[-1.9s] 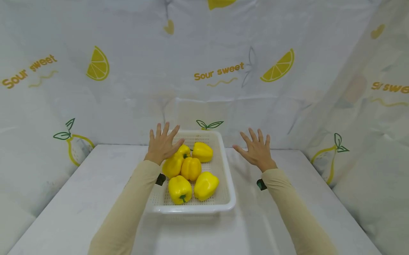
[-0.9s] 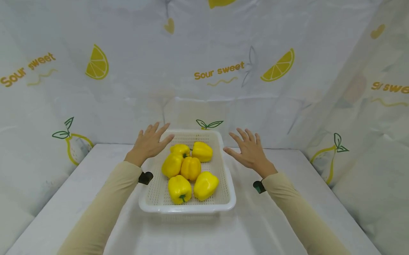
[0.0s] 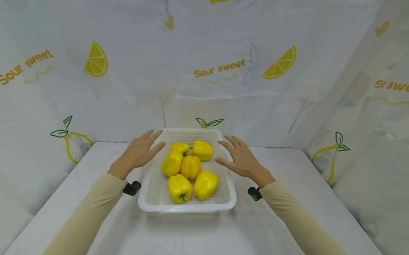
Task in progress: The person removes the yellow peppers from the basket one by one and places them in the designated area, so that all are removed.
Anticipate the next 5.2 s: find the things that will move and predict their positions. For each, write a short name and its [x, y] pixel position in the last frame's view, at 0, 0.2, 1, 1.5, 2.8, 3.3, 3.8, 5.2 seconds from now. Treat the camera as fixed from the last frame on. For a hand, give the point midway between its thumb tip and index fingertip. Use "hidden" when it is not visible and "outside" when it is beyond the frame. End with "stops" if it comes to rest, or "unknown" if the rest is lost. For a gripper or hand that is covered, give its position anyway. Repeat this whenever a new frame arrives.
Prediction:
yellow bell pepper: [206, 184] [206, 184] [206, 184] [206, 184] [205, 186] [204, 183] [204, 181] [207, 175]
right hand: [222, 151] [219, 153] [211, 166] [206, 173] [208, 186] [208, 184] [205, 182] [206, 178]

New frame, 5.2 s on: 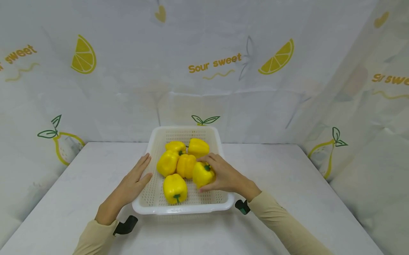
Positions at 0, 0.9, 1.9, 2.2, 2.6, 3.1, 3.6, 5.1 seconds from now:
yellow bell pepper: [203, 175] [204, 173] [205, 172] [205, 170] [205, 168] [204, 168] [204, 165] [221, 151]
right hand: [202, 177] [203, 176] [204, 175] [204, 174] [205, 170] [206, 169] [206, 167] [223, 152]

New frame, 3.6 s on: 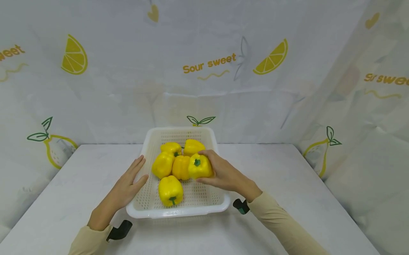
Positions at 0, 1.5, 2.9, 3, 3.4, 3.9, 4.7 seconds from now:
yellow bell pepper: [200, 166] [217, 152] [222, 153] [223, 152] [224, 151] [226, 148] [227, 144]
right hand: [202, 168] [219, 152] [228, 150] [229, 150] [230, 148] [231, 146] [232, 140]

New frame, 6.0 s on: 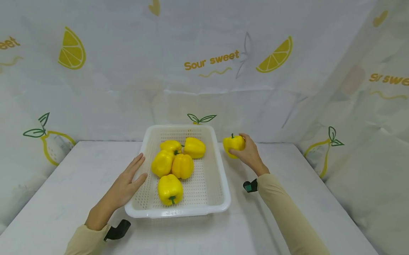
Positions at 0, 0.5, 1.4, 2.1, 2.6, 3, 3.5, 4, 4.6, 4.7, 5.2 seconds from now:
right hand: [240, 142] [237, 145] [232, 144] [232, 144] [232, 144] [231, 143] [232, 144] [233, 145] [235, 144] [235, 144] [232, 146]

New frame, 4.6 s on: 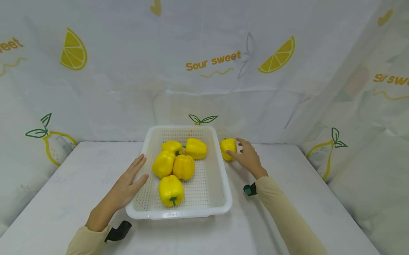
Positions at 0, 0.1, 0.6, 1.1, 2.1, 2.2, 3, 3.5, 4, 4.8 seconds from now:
right hand: [236, 145] [237, 145] [234, 147] [232, 148] [221, 154] [219, 156] [206, 168] [198, 174] [190, 182] [181, 193]

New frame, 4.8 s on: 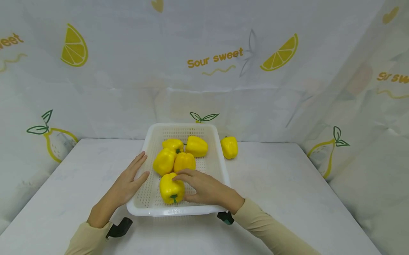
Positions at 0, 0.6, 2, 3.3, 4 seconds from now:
yellow bell pepper: [172, 188] [171, 188] [177, 192] [183, 190] [188, 189]

